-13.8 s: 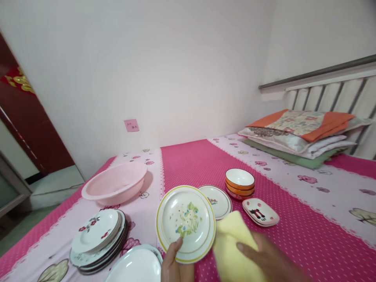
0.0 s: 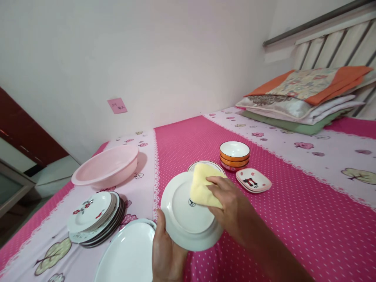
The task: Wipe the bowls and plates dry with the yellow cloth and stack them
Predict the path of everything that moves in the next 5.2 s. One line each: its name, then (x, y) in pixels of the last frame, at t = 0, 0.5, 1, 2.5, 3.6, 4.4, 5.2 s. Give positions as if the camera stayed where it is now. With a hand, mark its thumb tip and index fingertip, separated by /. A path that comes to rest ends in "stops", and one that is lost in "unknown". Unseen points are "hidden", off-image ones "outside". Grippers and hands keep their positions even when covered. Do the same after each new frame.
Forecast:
yellow cloth: (207, 185) (208, 190) (206, 204) (207, 226) (180, 227) (180, 220) (190, 220)
yellow-rimmed plate with green floral pattern: (193, 211) (215, 218) (181, 204) (181, 194) (203, 175) (205, 174) (206, 173)
left hand: (160, 209)/(181, 198) (187, 209)/(199, 197) (152, 213)/(161, 197) (170, 210)/(167, 211) (192, 181)/(190, 185) (197, 175)/(190, 185) (211, 187)/(211, 179)
right hand: (212, 202)/(201, 191) (199, 207)/(186, 188) (203, 199)/(200, 181) (203, 194)/(199, 193) (191, 233)/(195, 227) (191, 230)/(193, 228) (205, 255)/(201, 234)

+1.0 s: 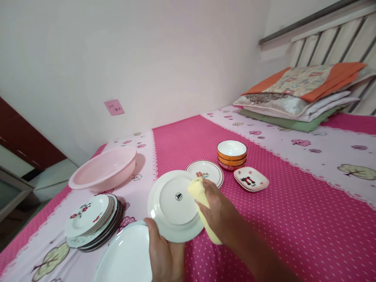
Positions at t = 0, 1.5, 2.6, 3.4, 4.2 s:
yellow cloth: (203, 205) (204, 227) (176, 229) (176, 223) (185, 222)
yellow-rimmed plate with green floral pattern: (178, 205) (178, 195) (201, 175) (203, 174) (204, 173)
left hand: (148, 216)/(159, 199) (167, 212)/(164, 213) (189, 182)/(187, 186) (195, 176)/(188, 186) (209, 187)/(209, 179)
right hand: (200, 200)/(197, 181) (200, 194)/(197, 194) (187, 235)/(191, 229) (187, 232)/(189, 230) (199, 258)/(197, 236)

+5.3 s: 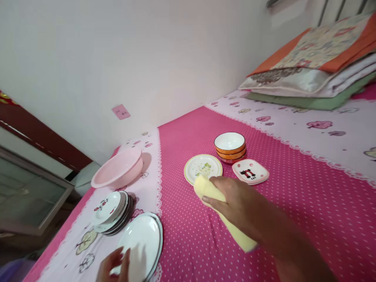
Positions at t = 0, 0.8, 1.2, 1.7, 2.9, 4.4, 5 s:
yellow cloth: (220, 210) (214, 220) (213, 218) (222, 214) (168, 203) (183, 203) (187, 197)
plain white plate: (137, 248) (126, 258) hidden hidden hidden hidden (155, 207)
right hand: (208, 196)/(208, 194) (203, 204)/(200, 198) (201, 205)/(200, 202) (210, 185)/(213, 182) (174, 233)/(167, 226) (174, 207)/(169, 209) (187, 211)/(179, 203)

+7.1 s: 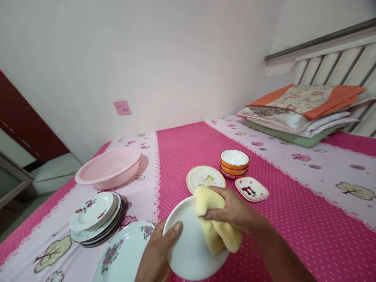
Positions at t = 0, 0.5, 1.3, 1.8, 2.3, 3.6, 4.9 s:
yellow cloth: (216, 219) (198, 208) (205, 217) (201, 214) (186, 216) (203, 196) (211, 184)
plain white plate: (196, 238) (176, 211) (184, 233) (180, 228) (163, 214) (194, 215) (213, 244)
left hand: (183, 221)/(186, 212) (162, 210)/(160, 204) (166, 214)/(168, 204) (155, 209)/(159, 210) (137, 220)/(140, 214) (175, 208)/(183, 212) (182, 207)/(188, 210)
right hand: (202, 215)/(199, 204) (196, 190)/(192, 186) (196, 208)/(191, 200) (193, 207)/(188, 196) (187, 202)/(183, 196) (197, 198)/(193, 192) (219, 177)/(208, 177)

